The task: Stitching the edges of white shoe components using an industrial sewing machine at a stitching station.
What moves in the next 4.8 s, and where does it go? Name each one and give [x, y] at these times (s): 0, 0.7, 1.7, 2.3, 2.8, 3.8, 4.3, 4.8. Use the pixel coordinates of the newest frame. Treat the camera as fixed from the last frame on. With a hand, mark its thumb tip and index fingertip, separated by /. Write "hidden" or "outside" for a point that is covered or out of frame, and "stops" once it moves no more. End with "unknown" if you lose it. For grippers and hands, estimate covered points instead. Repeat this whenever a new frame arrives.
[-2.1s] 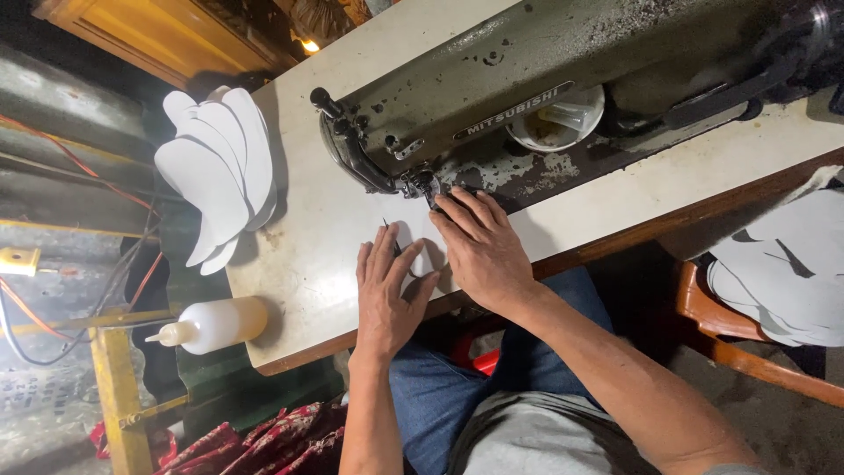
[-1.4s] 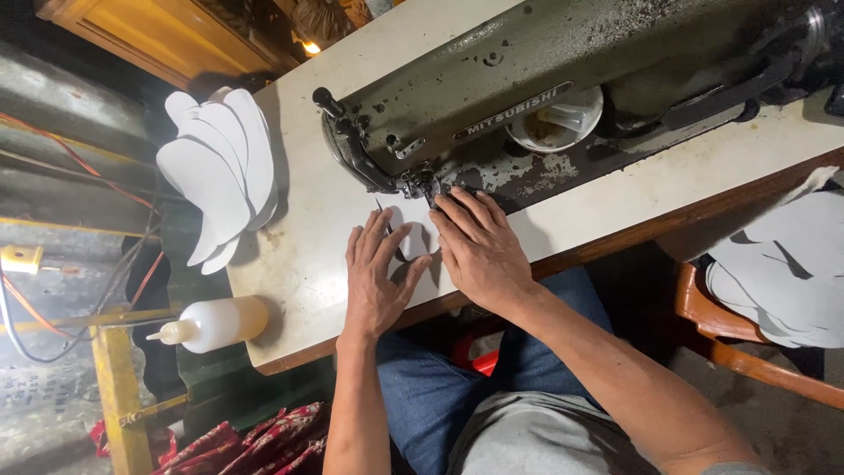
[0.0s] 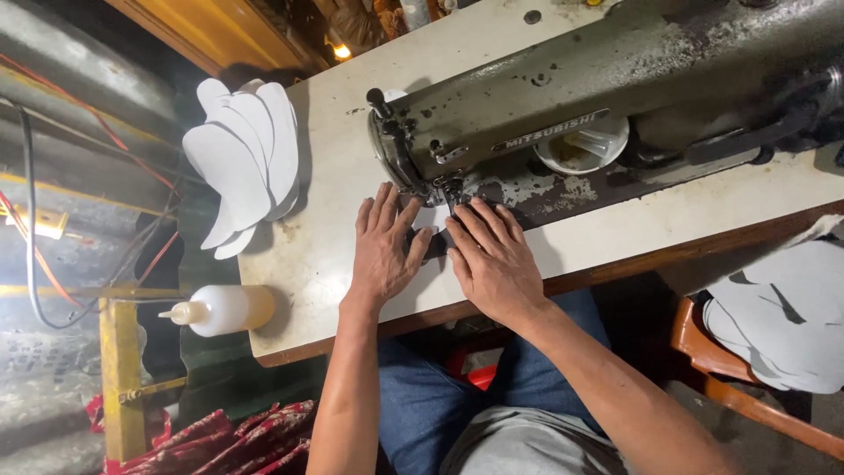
white curved shoe piece: [411, 195] [374, 169] [379, 253] [426, 245] [427, 235] [423, 225] [418, 213] [411, 201]
left hand: [428, 230]/[419, 200] [433, 227]/[421, 196] [433, 253]/[431, 225] [454, 291]/[457, 255] [455, 291]/[446, 258] [446, 293]/[433, 258] [436, 279]/[427, 247] [431, 257]/[422, 226]
right hand: [448, 247]/[447, 223] [437, 255]/[442, 223] [451, 250]/[439, 227] [465, 248]/[448, 225] [461, 247]/[448, 224] [460, 247]/[451, 224] [454, 248]/[450, 223] [451, 248]/[448, 224]

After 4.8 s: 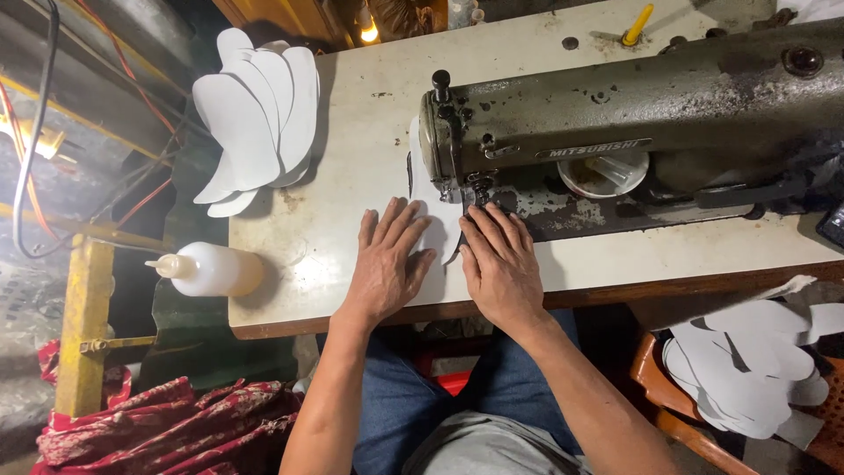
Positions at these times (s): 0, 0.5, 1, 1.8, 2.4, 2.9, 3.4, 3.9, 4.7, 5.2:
white curved shoe piece: [429, 193] [423, 181] [419, 169] [405, 159] [386, 172] [381, 195] [396, 231] [437, 238] stops
left hand: [437, 252]/[433, 220] [435, 240]/[430, 201] [437, 232]/[431, 197] [441, 228]/[435, 196] [440, 230]/[434, 200] [444, 232]/[436, 202] [439, 251]/[430, 226] [472, 304]/[458, 268] [462, 315]/[460, 274] [461, 300]/[457, 265]
right hand: [462, 247]/[462, 222] [461, 246]/[460, 221] [463, 245]/[458, 221] [457, 246]/[457, 219] [455, 246]/[456, 219] [455, 246]/[455, 221] [458, 246]/[456, 223] [513, 331]/[492, 299] [664, 348]/[675, 333] [679, 330]/[687, 320]

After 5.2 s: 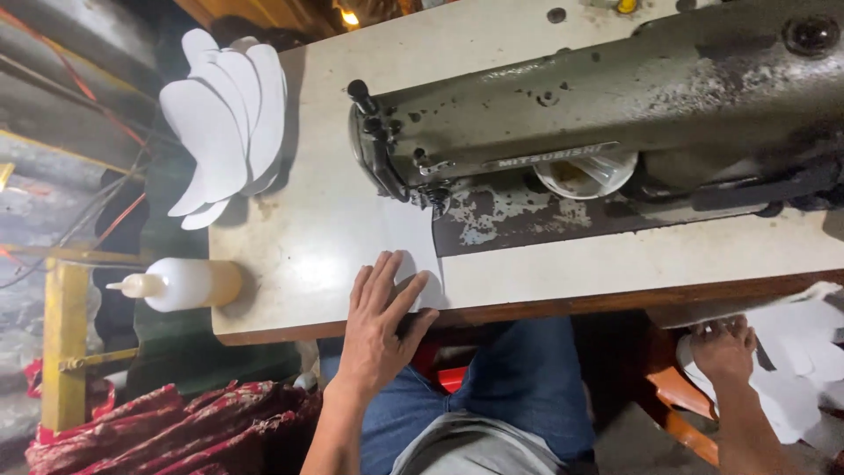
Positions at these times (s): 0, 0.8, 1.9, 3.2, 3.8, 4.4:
white curved shoe piece: [409, 243] [405, 229] [386, 185] [378, 160] [386, 142] [383, 127]
white curved shoe piece: [791, 356] [783, 358] [545, 387] [435, 323] [433, 306] [421, 290]
left hand: [433, 311]/[425, 275] [424, 295]/[419, 262] [396, 271]/[401, 250] [398, 250]/[395, 232] [397, 223]/[397, 208] [399, 212]/[396, 198]
right hand: [698, 325]/[709, 313] [728, 338]/[755, 323] outside/[610, 452] [447, 324]/[421, 311] [441, 310]/[417, 293] [428, 294]/[407, 278]

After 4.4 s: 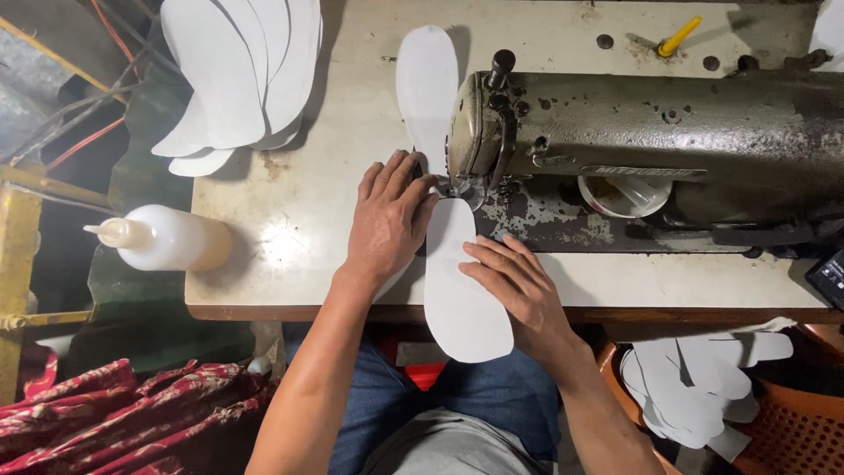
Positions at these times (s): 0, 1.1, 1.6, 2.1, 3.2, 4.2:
white curved shoe piece: [429, 106] [433, 79] [246, 29] [243, 55] stops
white curved shoe piece: [460, 281] [438, 255] [439, 245] [450, 234] [443, 219] [440, 195]
left hand: [435, 197]/[433, 182] [422, 147]/[406, 124] [296, 118]/[260, 80] [463, 297]/[453, 253] [451, 279]/[442, 234] [435, 249]/[434, 205]
right hand: [479, 286]/[456, 267] [465, 278]/[450, 243] [474, 290]/[449, 244] [484, 273]/[461, 244] [478, 265]/[463, 238] [469, 260]/[468, 228]

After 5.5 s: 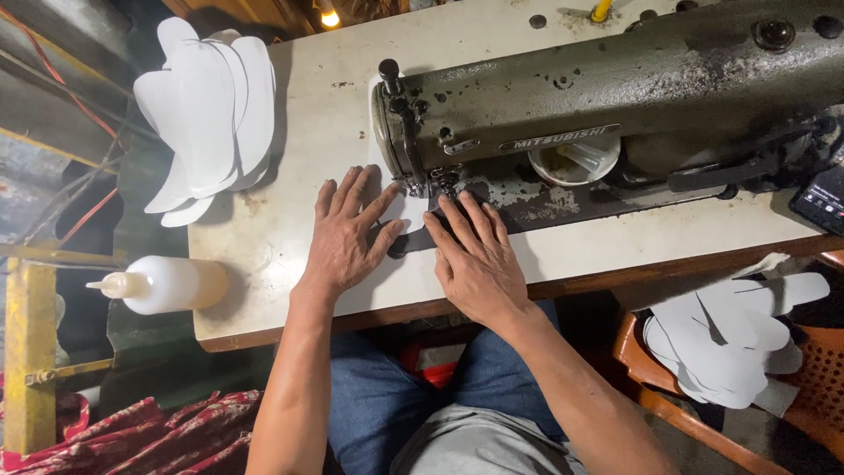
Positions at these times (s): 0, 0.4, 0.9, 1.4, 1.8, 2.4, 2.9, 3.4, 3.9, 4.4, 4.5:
white curved shoe piece: [392, 172] [375, 153] [357, 150] [339, 173] [337, 200] [349, 230] [376, 237] [397, 243] [397, 250] [401, 241] [402, 240]
left hand: [404, 221]/[397, 185] [406, 219]/[396, 183] [405, 220]/[393, 184] [410, 231]/[399, 198] [415, 235]/[403, 202] [420, 245]/[407, 214] [408, 261]/[412, 229] [400, 288]/[405, 255] [403, 303]/[404, 274] [418, 298]/[404, 254] [422, 296]/[407, 252]

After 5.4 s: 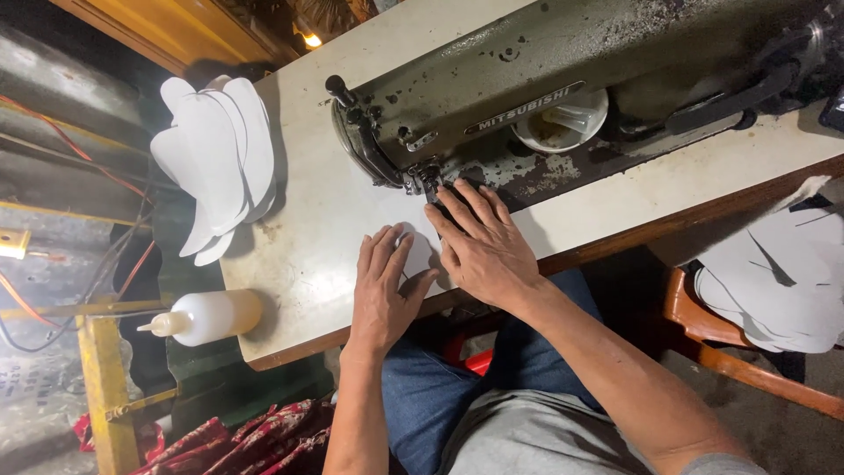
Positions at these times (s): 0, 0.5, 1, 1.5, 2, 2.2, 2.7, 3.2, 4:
white curved shoe piece: [402, 219] [404, 208] [402, 201] [402, 195] [399, 191] [394, 190] [381, 174] [353, 154] [337, 205]
left hand: [439, 269]/[414, 235] [437, 260]/[405, 216] [436, 250]/[398, 197] [431, 238]/[395, 190] [420, 231]/[397, 191] [419, 227]/[397, 186] [412, 213]/[399, 178] [409, 210]/[400, 183] [414, 221]/[403, 191]

